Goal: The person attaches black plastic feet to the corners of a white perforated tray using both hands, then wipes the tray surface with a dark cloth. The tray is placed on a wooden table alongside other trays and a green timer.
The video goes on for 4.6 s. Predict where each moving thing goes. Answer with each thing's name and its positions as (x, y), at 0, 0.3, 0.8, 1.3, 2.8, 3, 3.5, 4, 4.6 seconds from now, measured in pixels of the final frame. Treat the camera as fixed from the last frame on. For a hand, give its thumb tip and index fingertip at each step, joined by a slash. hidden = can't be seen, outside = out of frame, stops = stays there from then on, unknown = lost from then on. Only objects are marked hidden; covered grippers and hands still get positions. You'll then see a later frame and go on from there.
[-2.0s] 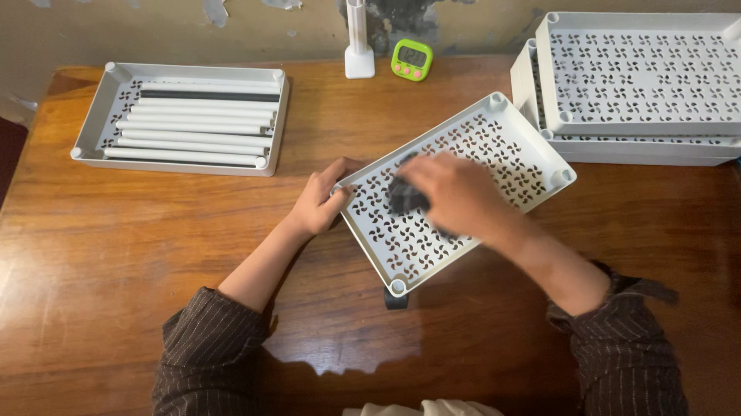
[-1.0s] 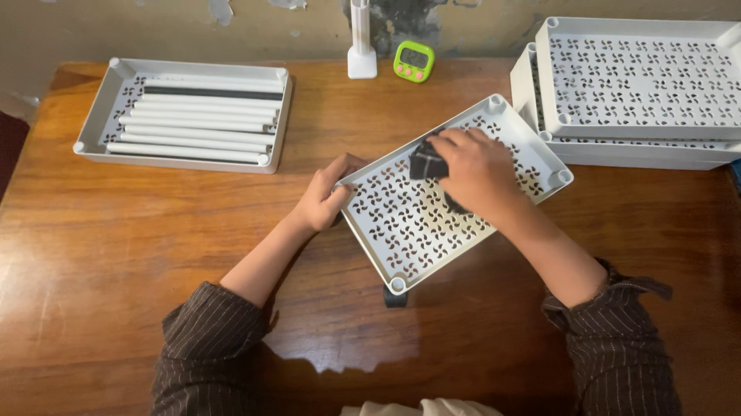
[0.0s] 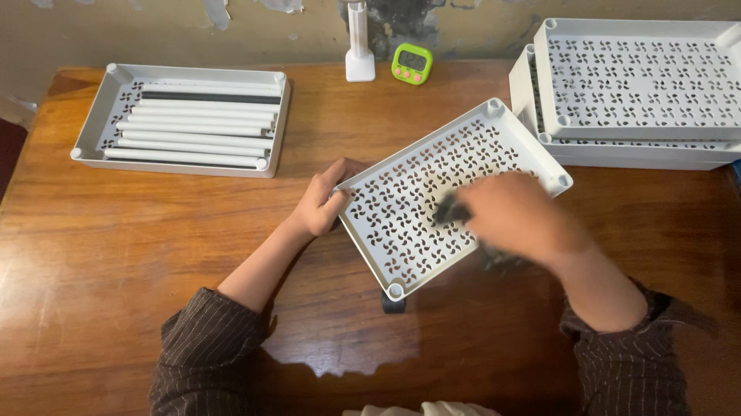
dark checked cloth: (472, 226) (419, 261) (526, 193) (481, 231) (501, 163) (431, 197) (495, 153) (532, 191) (459, 161)
right hand: (481, 218)/(467, 216) (433, 245)/(396, 230) (527, 177)/(537, 186) (487, 226)/(481, 227) (488, 164)/(489, 137) (431, 192)/(410, 174) (482, 155)/(491, 145) (517, 180)/(543, 179) (455, 159)/(455, 127)

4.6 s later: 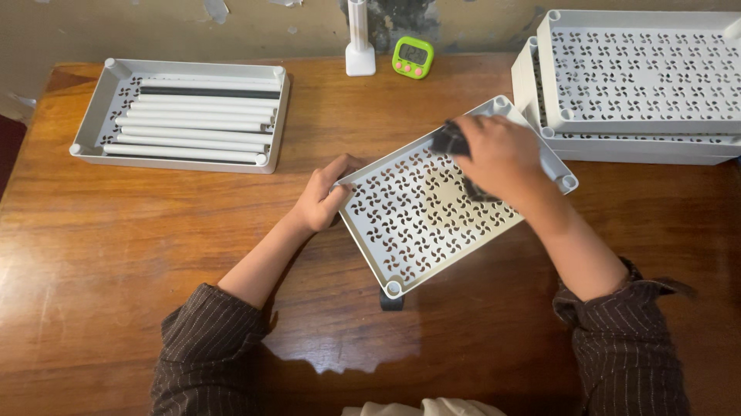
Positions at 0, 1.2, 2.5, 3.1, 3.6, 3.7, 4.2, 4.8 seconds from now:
dark checked cloth: (462, 156) (455, 162) (440, 169) (383, 220) (375, 214) (376, 214) (416, 200) (526, 158)
left hand: (344, 189)/(363, 172) (349, 176)/(364, 170) stops
right hand: (458, 153)/(458, 121) (453, 162)/(459, 131) (437, 170)/(436, 139) (388, 218)/(362, 204) (380, 213)/(357, 196) (378, 211)/(356, 196) (426, 196)/(393, 176) (506, 143)/(518, 123)

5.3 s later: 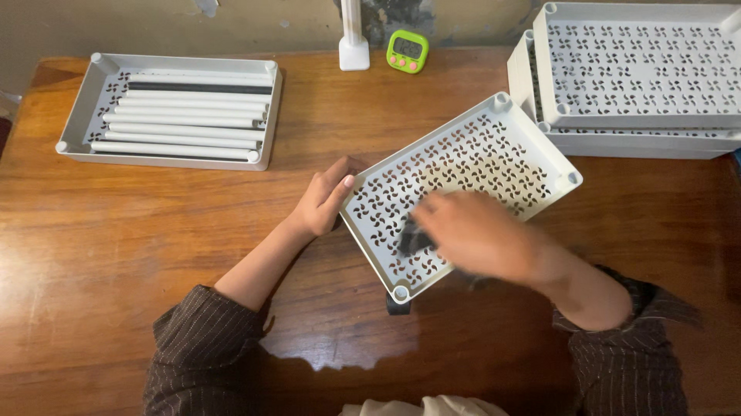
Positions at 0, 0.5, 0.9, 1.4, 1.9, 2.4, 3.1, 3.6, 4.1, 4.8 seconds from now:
dark checked cloth: (428, 244) (403, 218) (421, 186) (491, 148) (382, 227) (476, 153) (405, 205) (439, 174) (438, 171) (394, 228)
right hand: (448, 235)/(431, 220) (419, 204)/(396, 191) (431, 178)/(423, 162) (504, 134)/(501, 125) (390, 213)/(363, 205) (478, 153)/(483, 127) (411, 207)/(401, 177) (440, 175)/(440, 156) (450, 175)/(445, 149) (398, 221)/(377, 202)

